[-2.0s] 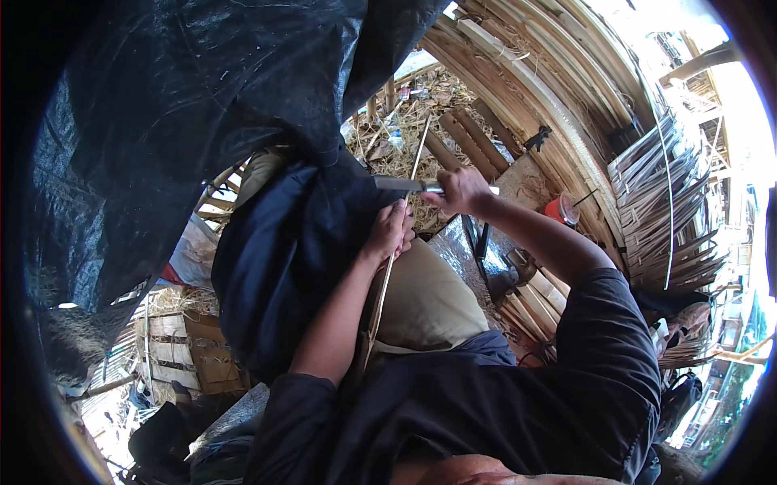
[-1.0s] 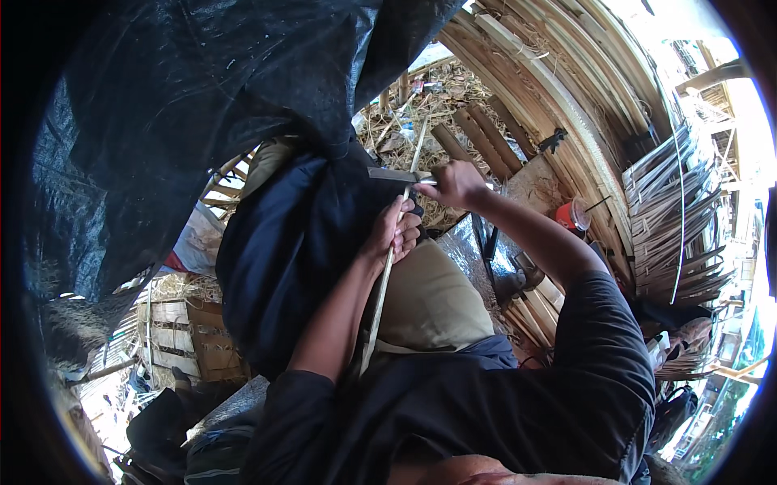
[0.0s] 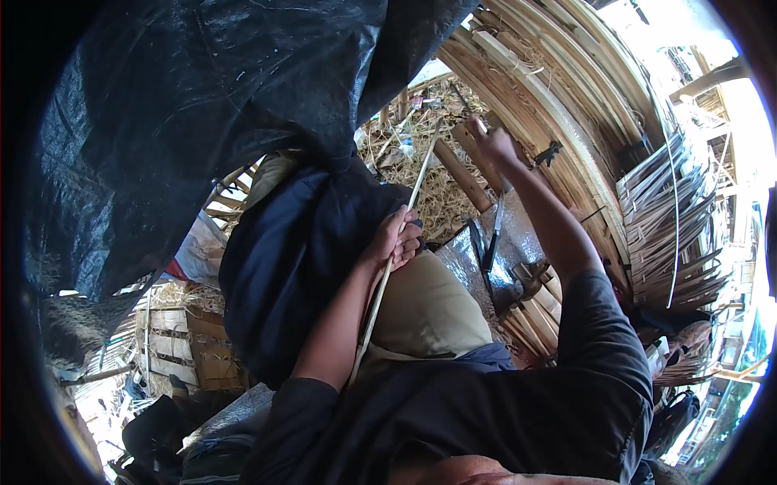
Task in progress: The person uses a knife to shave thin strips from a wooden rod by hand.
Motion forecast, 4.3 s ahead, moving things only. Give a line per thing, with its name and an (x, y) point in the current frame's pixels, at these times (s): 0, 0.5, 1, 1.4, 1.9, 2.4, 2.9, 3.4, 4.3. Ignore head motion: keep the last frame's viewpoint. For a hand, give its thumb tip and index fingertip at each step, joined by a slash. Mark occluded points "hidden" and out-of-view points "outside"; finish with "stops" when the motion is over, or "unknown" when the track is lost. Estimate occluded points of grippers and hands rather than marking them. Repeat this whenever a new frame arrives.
knife with metal handle: (481, 130) (459, 145) (443, 165) (448, 153) (442, 173) (450, 167) (453, 167) (466, 165) (464, 168)
right hand: (465, 124)/(482, 135) (444, 142)/(458, 149) (431, 161)/(452, 175) (434, 147)/(455, 166) (427, 168)/(450, 182) (436, 164)/(460, 180) (442, 165)/(465, 177) (453, 163)/(471, 176) (447, 170)/(467, 193)

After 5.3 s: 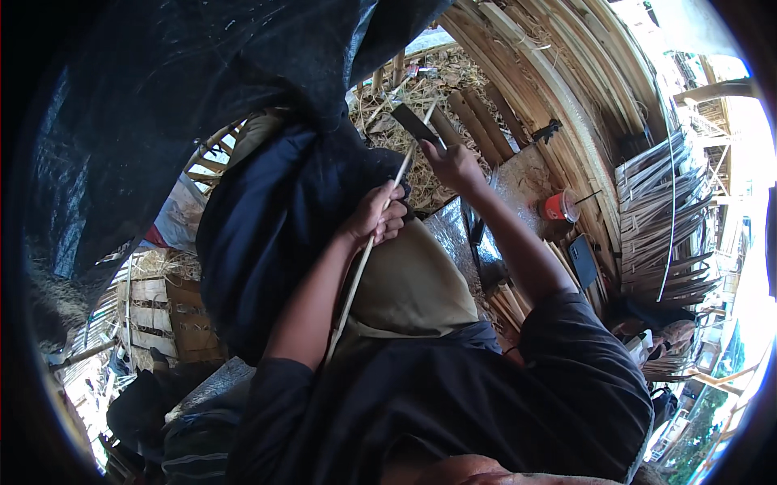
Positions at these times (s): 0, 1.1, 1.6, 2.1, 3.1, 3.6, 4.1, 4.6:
knife with metal handle: (439, 148) (451, 131) (452, 120) (456, 127) (454, 134) (453, 134) (461, 140) (460, 137)
left hand: (394, 178)/(394, 198) (390, 175)/(391, 194) (396, 174)/(395, 192) (394, 175)/(394, 195) (397, 175)/(399, 195) (409, 182)/(406, 200) (404, 186)/(403, 204) (401, 184)/(399, 202)
right hand: (425, 141)/(446, 162) (433, 125)/(453, 155) (426, 125)/(452, 148) (441, 121)/(458, 150) (438, 126)/(455, 152) (439, 129)/(462, 154) (447, 137)/(465, 153) (447, 131)/(464, 156)

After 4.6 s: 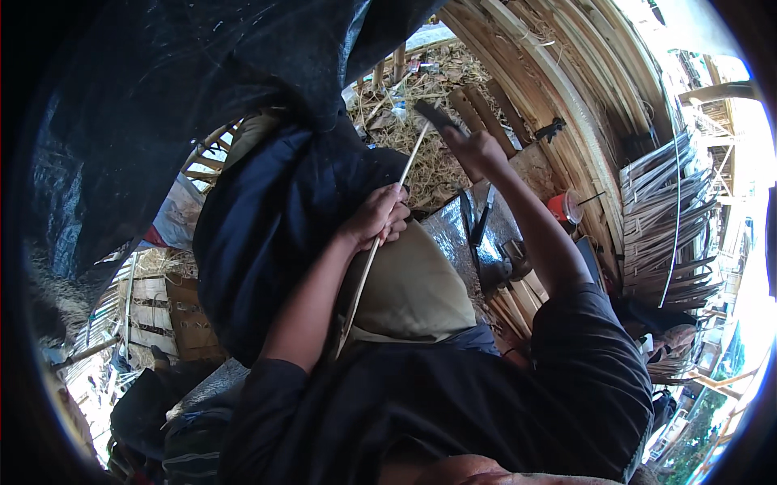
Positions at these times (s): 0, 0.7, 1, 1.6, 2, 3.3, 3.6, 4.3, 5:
knife with metal handle: (461, 137) (452, 147) (459, 139) (437, 164) (456, 141) (432, 148) (447, 143) (443, 156) (446, 155)
left hand: (400, 185)/(398, 203) (402, 190)/(399, 209) (406, 183)/(402, 203) (410, 184)/(408, 203) (399, 178)/(399, 197) (397, 177)/(398, 196) (402, 179)/(403, 198) (405, 181)/(408, 193) (409, 179)/(414, 191)
right hand: (449, 130)/(466, 156) (440, 142)/(461, 167) (436, 138)/(461, 163) (424, 163)/(448, 180) (441, 134)/(457, 166) (423, 140)/(443, 173) (428, 141)/(447, 170) (432, 145)/(452, 181) (418, 159)/(427, 171)

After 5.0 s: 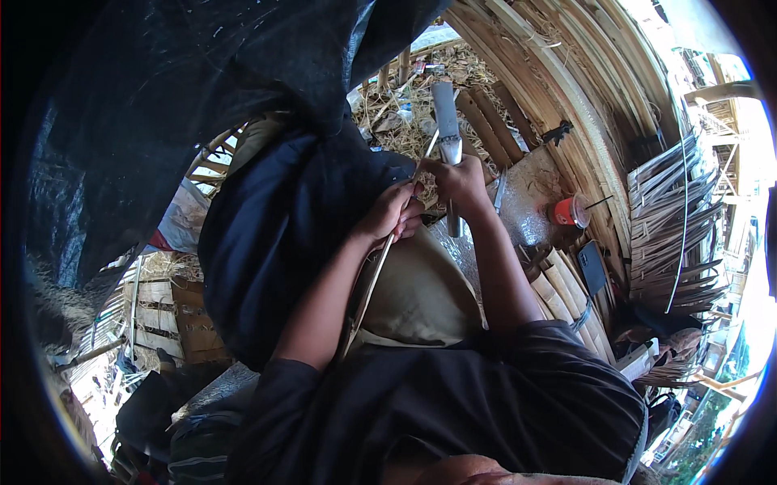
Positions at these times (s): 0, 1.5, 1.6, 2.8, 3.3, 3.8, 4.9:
thin bamboo stick: (392, 234) (349, 225) (350, 226) (341, 218) (346, 212) (344, 215) (410, 230)
knife with metal handle: (452, 159) (420, 241) (419, 242) (426, 188) (443, 201) (456, 215) (474, 149)
left hand: (415, 184)/(420, 196) (363, 152)/(371, 167) (362, 151)/(370, 166) (352, 154)/(359, 168) (356, 151)/(362, 168) (355, 152)/(361, 174) (420, 214)/(425, 233)
right hand: (424, 163)/(433, 175) (393, 233)/(387, 232) (390, 237)/(385, 234) (419, 190)/(420, 188) (436, 201)/(443, 206) (447, 219)/(456, 226) (451, 156)/(464, 154)

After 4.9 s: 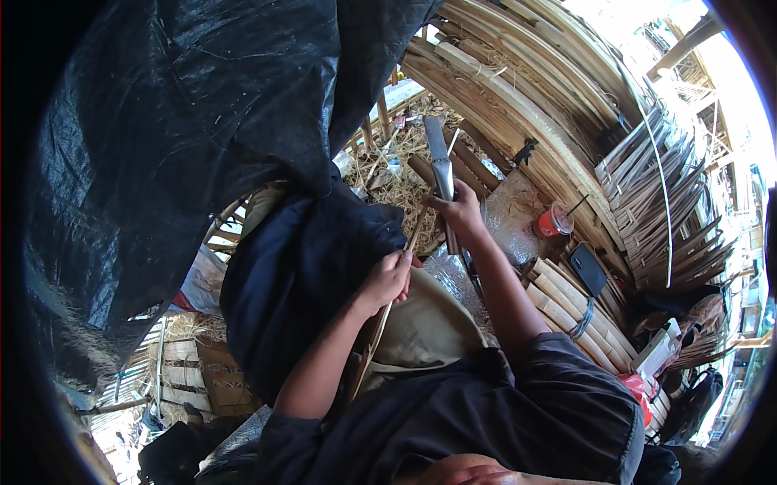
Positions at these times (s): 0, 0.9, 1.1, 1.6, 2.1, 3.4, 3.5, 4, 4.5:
thin bamboo stick: (402, 267) (406, 275) (402, 280) (406, 282) (403, 290) (405, 301) stops
knife with metal handle: (446, 186) (472, 184) (462, 188) (473, 194) (468, 211) (473, 210) (467, 214) (457, 221) (472, 201)
left hand: (408, 251)/(416, 268) (418, 236)/(419, 256) (416, 240)/(416, 261) (419, 245)/(419, 267) (420, 249)/(419, 268) (424, 255)/(420, 278) stops
right hand: (426, 196)/(438, 192) (462, 184)/(476, 191) (451, 185)/(466, 197) (461, 196)/(476, 199) (459, 213)/(476, 223) (460, 213)/(479, 231) (458, 214)/(477, 233) (451, 217)/(471, 231) (456, 209)/(477, 217)

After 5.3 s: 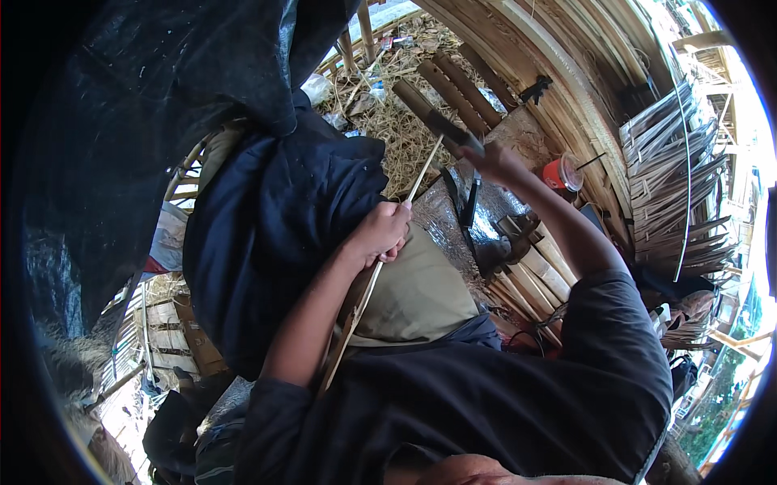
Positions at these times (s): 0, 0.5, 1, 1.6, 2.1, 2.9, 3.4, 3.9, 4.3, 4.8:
knife with metal handle: (474, 145) (475, 151) (478, 146) (461, 164) (462, 167) (469, 166) (473, 163) (475, 162) (463, 132) (467, 140)
right hand: (458, 151)/(483, 167) (472, 174)/(482, 171) (479, 167)/(484, 162) (472, 178)/(478, 174) (476, 186)/(482, 176) (480, 184)/(487, 177) (484, 183)/(490, 175) (459, 147)/(458, 158) (446, 128)/(466, 140) (447, 134)/(464, 147)

